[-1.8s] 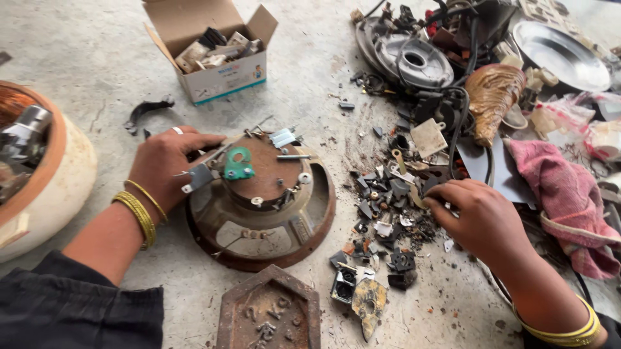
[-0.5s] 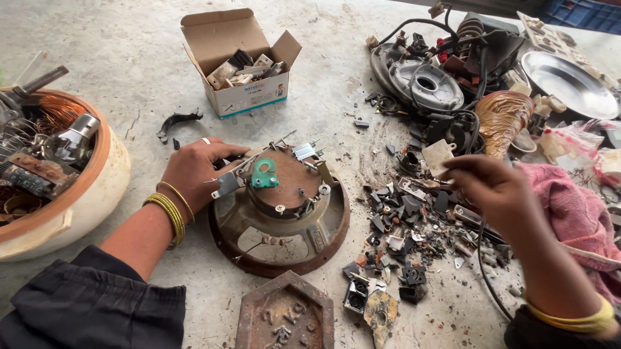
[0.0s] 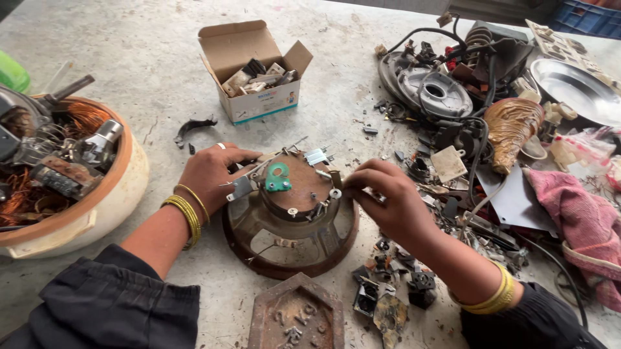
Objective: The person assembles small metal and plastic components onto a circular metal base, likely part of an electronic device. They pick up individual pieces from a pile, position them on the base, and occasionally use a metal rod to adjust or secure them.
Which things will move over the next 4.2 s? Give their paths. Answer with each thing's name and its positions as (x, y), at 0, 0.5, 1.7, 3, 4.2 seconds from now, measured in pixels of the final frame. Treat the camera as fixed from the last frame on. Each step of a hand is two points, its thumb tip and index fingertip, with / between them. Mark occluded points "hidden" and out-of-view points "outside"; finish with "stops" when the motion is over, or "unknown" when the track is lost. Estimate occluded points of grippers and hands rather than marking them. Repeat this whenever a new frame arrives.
bent brass-coloured metal strip: (336, 180) (345, 167) (321, 149) stops
left hand: (256, 168)/(257, 156) (257, 167)/(257, 157) (252, 170)/(253, 157) (256, 176)/(256, 156) (254, 137)/(264, 125)
right hand: (347, 193)/(344, 183) (355, 185)/(353, 176) (431, 215)/(426, 205) (404, 210)/(398, 194) (375, 199)/(373, 186)

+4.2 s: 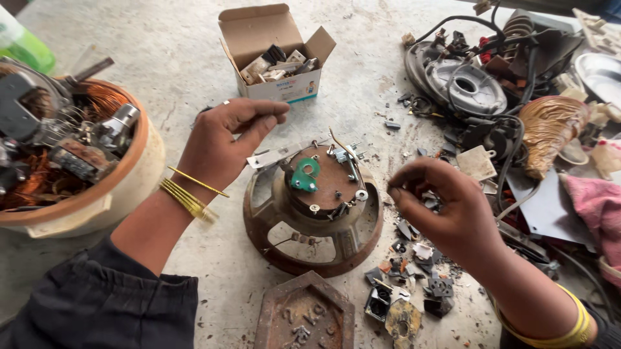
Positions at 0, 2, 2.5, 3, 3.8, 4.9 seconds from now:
left hand: (271, 127)/(282, 115) (93, 66)/(78, 58) (274, 137)/(278, 126) (227, 126)/(262, 132) (231, 125)/(259, 136) (236, 125)/(262, 137)

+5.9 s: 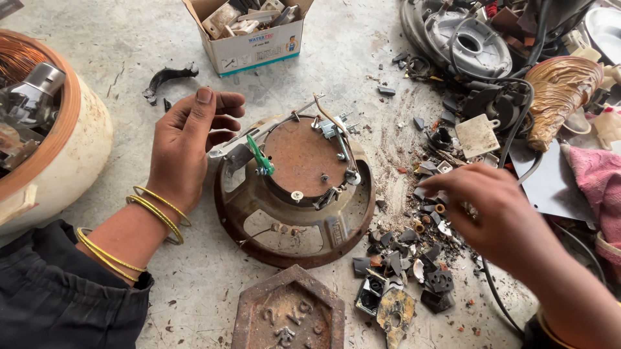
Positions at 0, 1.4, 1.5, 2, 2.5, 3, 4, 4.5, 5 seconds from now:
round rusty speaker frame with magnet: (294, 189) (294, 189) (294, 189) (294, 189) (294, 189) (305, 191) (279, 162) (291, 166) (307, 172)
left hand: (204, 91)/(237, 106) (224, 96)/(271, 121) (224, 97)/(270, 120) (220, 96)/(266, 118) (243, 120)/(253, 114) (252, 144)/(258, 117) (222, 120)/(224, 102) (231, 134)/(239, 109) (237, 151)/(258, 116)
right hand: (441, 203)/(421, 187) (476, 184)/(477, 151) (483, 180)/(480, 151) (435, 197)/(433, 177) (437, 189)/(424, 177) (407, 221)/(389, 196) (445, 238)/(424, 225) (404, 232)/(402, 217) (451, 199)/(440, 160)

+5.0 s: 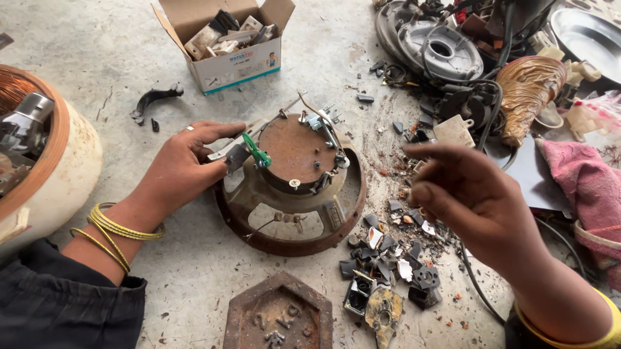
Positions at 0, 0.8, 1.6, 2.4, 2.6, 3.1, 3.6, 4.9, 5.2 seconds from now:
left hand: (226, 165)/(244, 129) (234, 161)/(248, 128) (260, 145)/(265, 119) (269, 136)/(266, 98) (266, 141)/(267, 121) (236, 155)/(248, 126) (218, 164)/(237, 132) (262, 145)/(265, 121) (267, 143)/(269, 121)
right hand: (430, 198)/(418, 161) (337, 163)/(335, 148) (304, 135)/(306, 126) (129, 195)/(117, 172) (399, 206)/(389, 180) (424, 197)/(412, 184) (410, 245)/(389, 219) (329, 152)/(322, 142) (330, 150)/(326, 144)

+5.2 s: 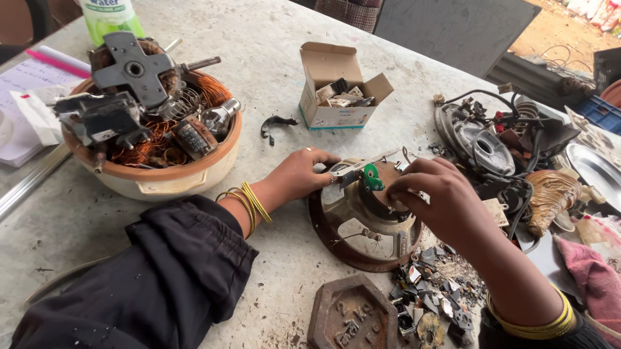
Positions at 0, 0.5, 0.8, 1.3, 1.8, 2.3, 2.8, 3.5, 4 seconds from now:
left hand: (333, 178)/(338, 162) (336, 178)/(339, 162) (337, 176)/(340, 161) (329, 175)/(330, 152) (328, 178)/(334, 160) (308, 181)/(321, 163) (297, 179)/(315, 159) stops
right hand: (396, 197)/(394, 191) (386, 221)/(381, 211) (382, 214)/(379, 203) (207, 150)/(199, 140) (490, 254)/(485, 236) (466, 277)/(468, 268) (449, 251)/(448, 228) (446, 268)/(439, 249) (460, 259)/(454, 248)

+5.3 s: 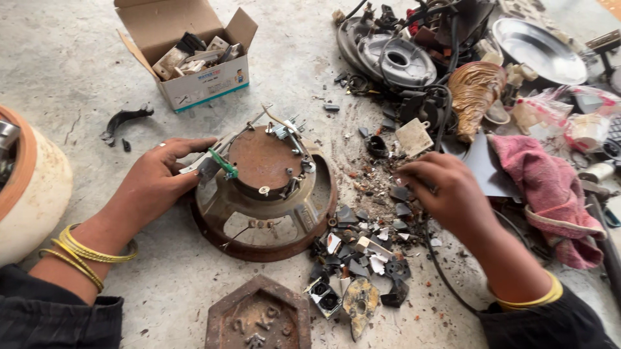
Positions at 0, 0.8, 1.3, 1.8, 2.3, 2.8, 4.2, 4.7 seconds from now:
left hand: (199, 174)/(213, 144) (215, 171)/(226, 140) (217, 169)/(228, 140) (219, 169)/(228, 140) (223, 168)/(230, 141) (218, 170)/(227, 140) (229, 164)/(236, 139) (234, 160)/(238, 135)
right hand: (404, 181)/(403, 173) (339, 183)/(336, 171) (319, 170)/(311, 158) (314, 174)/(305, 165) (317, 171)/(309, 163) (389, 155)/(375, 144) (284, 202)/(271, 191) (280, 182)/(275, 169)

